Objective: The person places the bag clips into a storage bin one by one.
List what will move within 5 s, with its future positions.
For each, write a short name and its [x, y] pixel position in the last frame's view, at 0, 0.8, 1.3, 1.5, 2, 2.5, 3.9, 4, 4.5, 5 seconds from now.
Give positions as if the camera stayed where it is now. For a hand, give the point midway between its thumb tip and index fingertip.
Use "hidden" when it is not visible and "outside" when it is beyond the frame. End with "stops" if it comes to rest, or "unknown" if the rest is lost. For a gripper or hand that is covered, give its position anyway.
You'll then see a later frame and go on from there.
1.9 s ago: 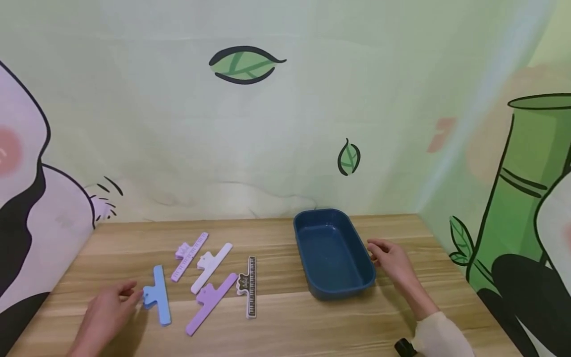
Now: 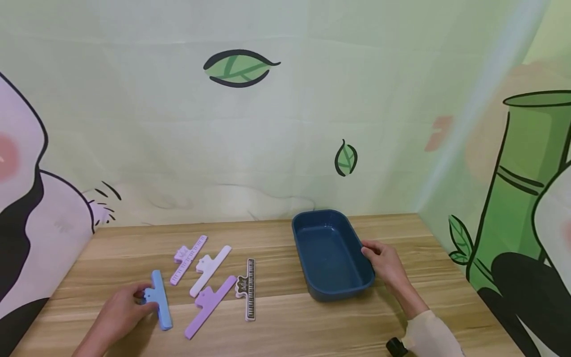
blue bag clip: [161, 299] [162, 287] [166, 277] [171, 272] [189, 262] [215, 254] [293, 244] [295, 244] [307, 245] [312, 246]
left hand: [163, 285] [168, 270] [171, 259] [176, 255] [194, 247] [218, 240] [290, 231] [292, 230] [304, 230] [308, 231]

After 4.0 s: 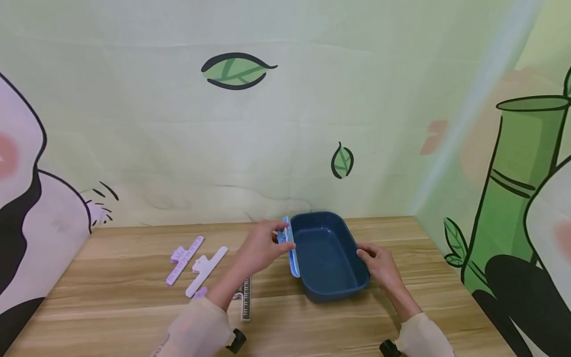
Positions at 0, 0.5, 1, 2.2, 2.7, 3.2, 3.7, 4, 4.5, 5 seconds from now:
blue bag clip: [291, 245] [303, 246] [307, 247] [306, 259] [303, 260] [303, 261] [307, 267] stops
left hand: [288, 231] [300, 231] [304, 232] [306, 241] [305, 243] [303, 245] [302, 244] [297, 242] [283, 242] [263, 243]

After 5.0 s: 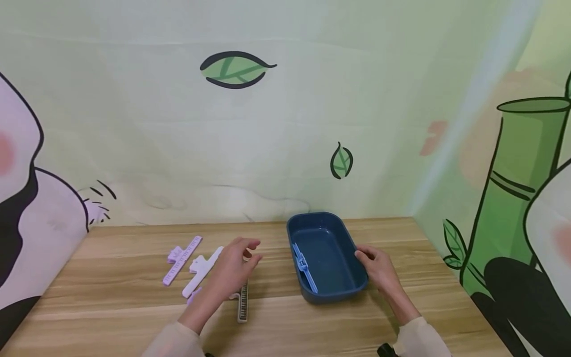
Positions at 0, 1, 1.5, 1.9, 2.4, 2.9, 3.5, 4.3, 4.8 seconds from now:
black and white piano-pattern bag clip: [243, 295] [243, 295] [243, 295] [243, 295] [240, 292] [240, 292] [240, 292] [241, 280] [238, 262]
left hand: [261, 243] [239, 255] [236, 267] [237, 271] [239, 277] [239, 277] [243, 274] [247, 260] [245, 242]

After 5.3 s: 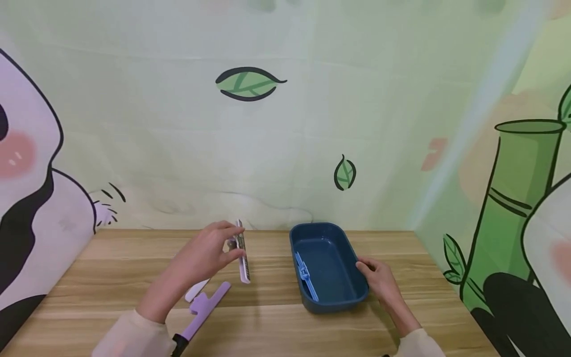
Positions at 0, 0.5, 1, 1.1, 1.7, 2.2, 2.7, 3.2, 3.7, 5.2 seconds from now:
black and white piano-pattern bag clip: [242, 251] [248, 249] [266, 248] [273, 249] [298, 254] [310, 257] [316, 262] [315, 265] [313, 271] [320, 272]
left hand: [245, 237] [252, 235] [268, 234] [273, 236] [297, 241] [309, 243] [314, 247] [314, 250] stops

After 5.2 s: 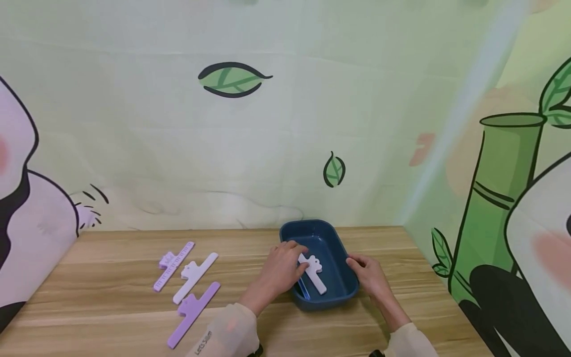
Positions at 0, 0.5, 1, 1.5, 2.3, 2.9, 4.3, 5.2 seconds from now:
left hand: [303, 251] [301, 241] [290, 233] [269, 228] [226, 230] [199, 234] [194, 266] [198, 286]

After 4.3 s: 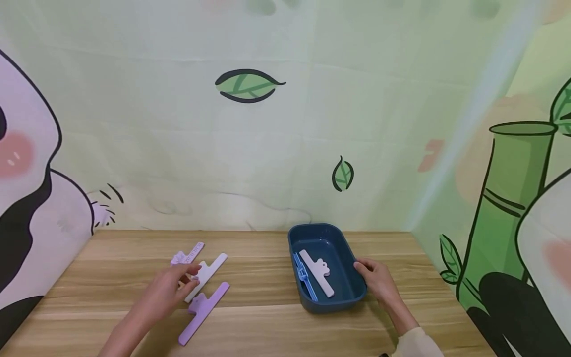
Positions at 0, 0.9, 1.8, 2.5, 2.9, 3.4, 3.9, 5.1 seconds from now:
large plain purple bag clip: [203, 312] [203, 312] [204, 313] [206, 313] [212, 310] [215, 304] [218, 295] [241, 275]
left hand: [204, 266] [208, 285] [205, 291] [209, 296] [213, 293] [218, 286] [222, 276] [242, 258]

